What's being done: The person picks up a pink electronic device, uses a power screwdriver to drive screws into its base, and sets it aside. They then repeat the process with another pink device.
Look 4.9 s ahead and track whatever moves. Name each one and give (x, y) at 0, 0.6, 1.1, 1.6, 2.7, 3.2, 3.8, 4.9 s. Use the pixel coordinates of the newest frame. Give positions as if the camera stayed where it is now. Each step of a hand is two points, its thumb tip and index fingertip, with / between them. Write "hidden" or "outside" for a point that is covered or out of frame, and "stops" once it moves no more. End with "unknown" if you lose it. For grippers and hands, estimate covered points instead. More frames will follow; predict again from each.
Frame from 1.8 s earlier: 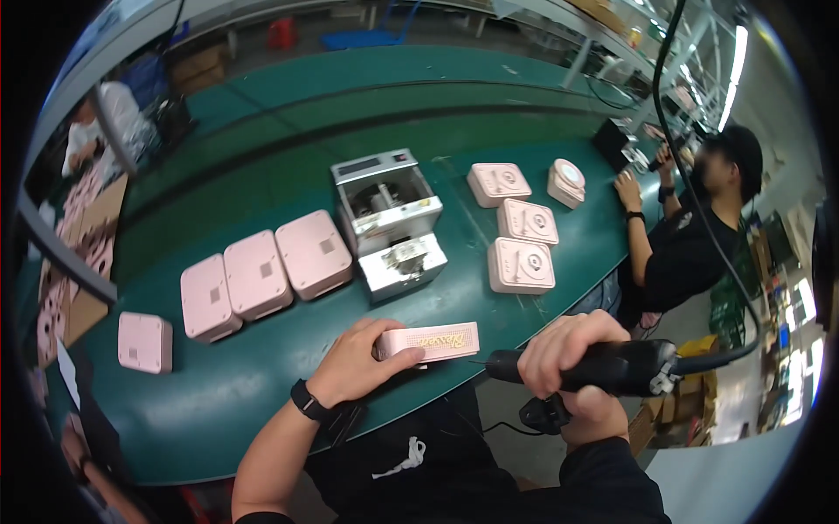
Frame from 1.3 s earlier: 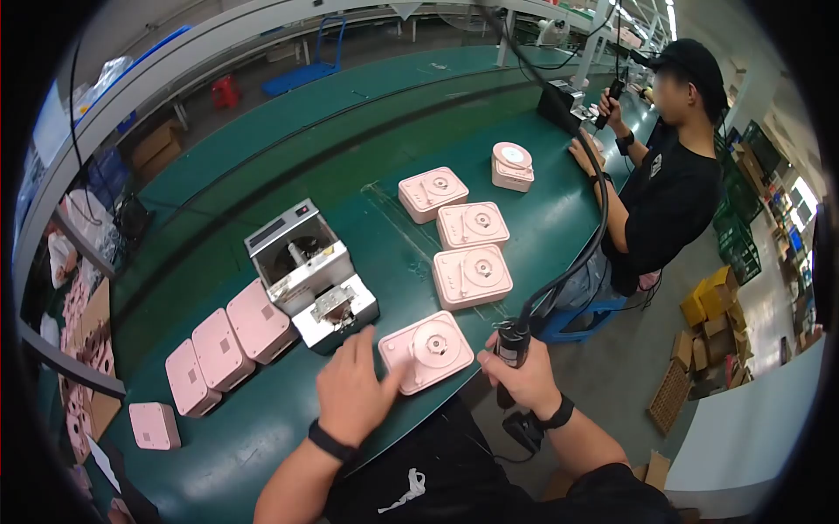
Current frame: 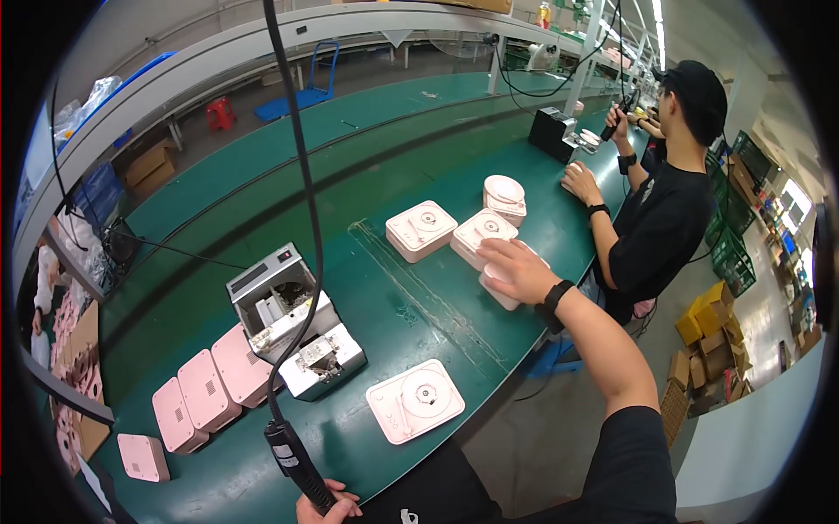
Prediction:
black power screwdriver: (302, 469) (304, 472) (313, 468) (400, 468) (425, 400) (440, 399) (366, 308) (321, 361)
pink electronic device: (414, 401) (414, 401) (450, 303) (417, 301) stops
pink electronic device: (143, 457) (143, 457) (143, 457) (143, 457) (245, 499) (326, 461) (320, 446) (310, 445)
pink electronic device: (514, 275) (522, 252) stops
pink electronic device: (482, 236) (487, 219) stops
left hand: (348, 499)/(343, 487) (350, 500)/(343, 487) (356, 499)/(349, 483) (424, 510)/(407, 479) (252, 507)/(213, 476) (351, 487)/(309, 435) (339, 488)/(310, 430) (331, 478)/(300, 426)
right hand: (493, 281)/(485, 252) (427, 380)/(406, 326) (466, 324)/(435, 291) (382, 475)/(359, 426) (400, 417)/(416, 369) (412, 411)/(431, 369) (330, 278)/(331, 270) (292, 347)/(304, 348)

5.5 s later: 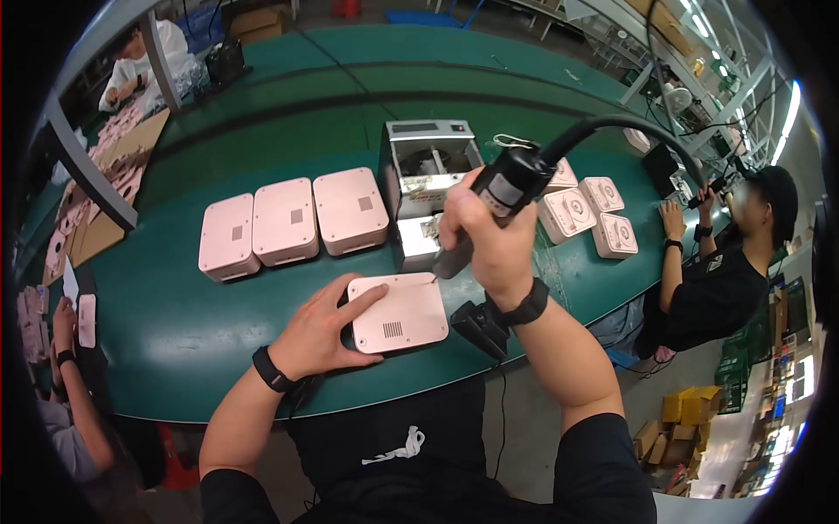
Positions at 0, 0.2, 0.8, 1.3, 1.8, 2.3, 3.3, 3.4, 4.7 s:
black power screwdriver: (490, 210) (539, 203) (538, 180) (528, 207) (514, 208) (536, 193) (467, 232) (463, 237) (546, 281)
pink electronic device: (397, 312) (406, 312) (434, 304) (428, 300) (425, 304) (425, 308) (425, 307) (421, 309) (412, 298)
left hand: (376, 356)/(386, 288) (385, 354)/(396, 285) (414, 353)/(427, 287) (416, 350)/(431, 284) (414, 350)/(431, 289) (417, 351)/(432, 288) (423, 353)/(433, 300) (419, 353)/(431, 298) (411, 344)/(422, 279)
right hand: (463, 193)/(464, 189) (502, 176)/(499, 171) (515, 149)/(511, 149) (515, 183)/(501, 183) (504, 188)/(492, 187) (541, 157)/(520, 159) (465, 214)/(457, 206) (448, 230)/(446, 212) (564, 264)/(543, 240)

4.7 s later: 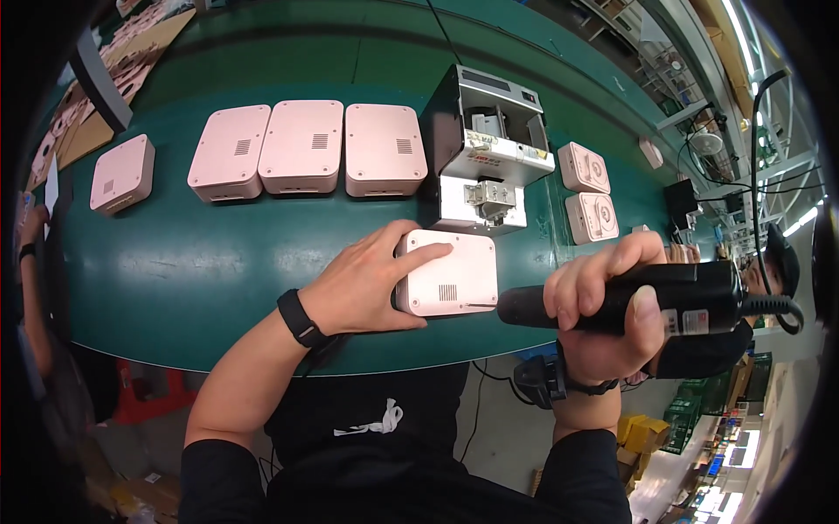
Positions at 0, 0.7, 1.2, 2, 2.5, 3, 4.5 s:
black power screwdriver: (623, 301) (591, 317) (614, 308) (634, 286) (616, 297) (613, 299) (547, 324)
right hand: (651, 292)/(625, 256) (607, 330)/(592, 285) (635, 305)/(607, 267) (659, 268)/(634, 248) (629, 288)/(611, 266) (626, 294)/(605, 269) (581, 356)/(560, 269)

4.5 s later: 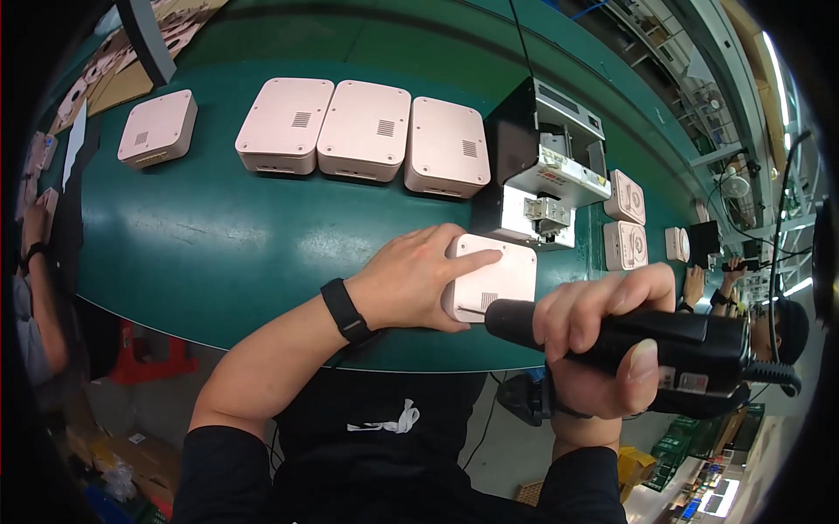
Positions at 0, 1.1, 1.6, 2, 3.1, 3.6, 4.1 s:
black power screwdriver: (623, 341) (714, 361) (659, 391) (627, 362) (639, 380) (649, 452) (651, 455)
pink electronic device: (492, 279) (487, 292) (416, 312) (427, 329) (426, 289) (397, 407) (417, 413)
left hand: (459, 318)/(498, 256) (450, 326)/(471, 256) (385, 270)/(357, 244) (380, 353)/(453, 313) (390, 349)/(428, 243) (275, 392)/(394, 306) (350, 442)/(403, 314)
right hand: (658, 371)/(631, 292) (765, 380)/(746, 333) (678, 389)/(665, 363) (640, 350)/(630, 333) (660, 373)/(649, 348) (684, 506)/(698, 446) (682, 514)/(699, 450)

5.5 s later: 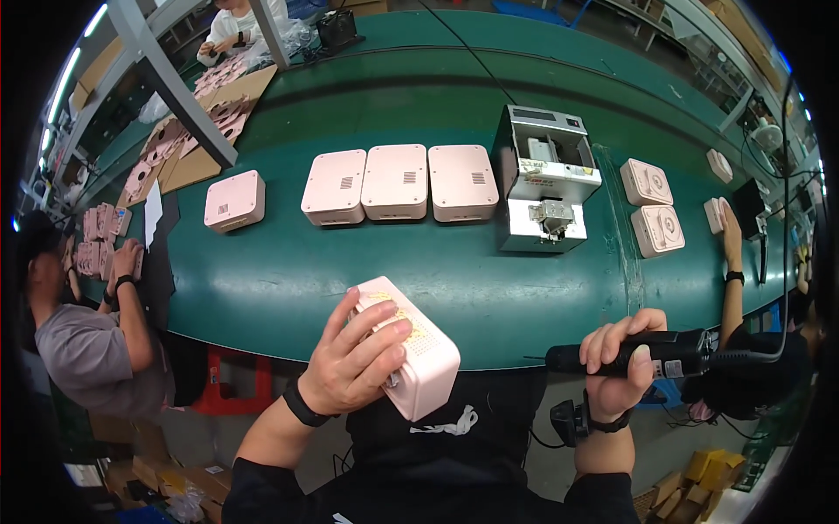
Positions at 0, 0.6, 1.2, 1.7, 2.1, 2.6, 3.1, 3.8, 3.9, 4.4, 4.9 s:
black power screwdriver: (629, 355) (671, 408) (675, 425) (698, 373) (670, 331) (663, 308) (664, 256) (652, 201) (653, 212) (636, 208) (634, 211)
pink electronic device: (404, 347) (594, 339) (673, 286) (678, 274) stops
pink electronic device: (235, 200) (235, 200) (235, 200) (235, 200) (235, 200) (302, 278) (508, 302) (509, 287) stops
left hand: (408, 361)/(407, 345) (578, 393)/(585, 299) (645, 313)/(669, 285) (644, 315)/(666, 277) (289, 189)/(266, 163) (307, 290)/(294, 251) (493, 347)/(506, 275) (476, 325)/(505, 274) stops
right hand: (643, 352)/(636, 324) (669, 405)/(668, 388) (675, 417)/(680, 409) (703, 362)/(698, 343) (692, 317)/(682, 298) (672, 291)/(678, 275) (661, 227)/(660, 222) (640, 167)/(633, 167) (642, 182)/(635, 180) (631, 184)/(622, 181) (631, 189)/(620, 185)

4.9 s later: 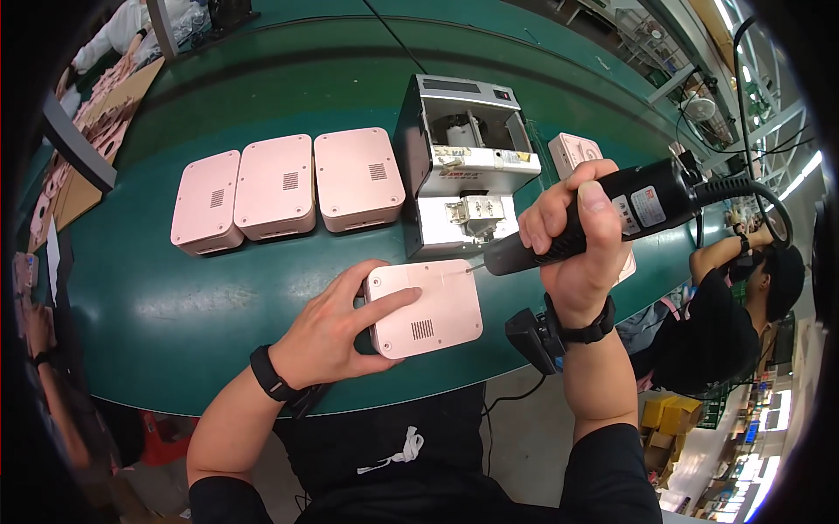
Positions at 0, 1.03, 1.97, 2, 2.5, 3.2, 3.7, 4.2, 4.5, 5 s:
black power screwdriver: (594, 217) (603, 201) (561, 206) (561, 204) (554, 198) (608, 179) (585, 229) (547, 242) (590, 216) (616, 178)
pink electronic device: (425, 308) (424, 304) (427, 308) (427, 308) (425, 308) (469, 306) (470, 309) (474, 307) (469, 305) (459, 303)
left hand: (392, 357)/(417, 295) (394, 354)/(419, 292) (396, 356)/(423, 294) (395, 357)/(423, 294) (394, 356)/(421, 293) (438, 352)/(474, 292) (442, 353)/(476, 294) (442, 350)/(476, 294) (437, 351)/(473, 295) (430, 347)/(464, 289)
right hand: (592, 189)/(572, 179) (614, 156)/(583, 144) (558, 175)/(536, 163) (557, 171)/(536, 161) (538, 168)/(519, 159) (606, 128)/(584, 128) (584, 201)/(556, 177) (582, 217)/(550, 182) (623, 174)/(578, 161) (624, 140)/(601, 141)

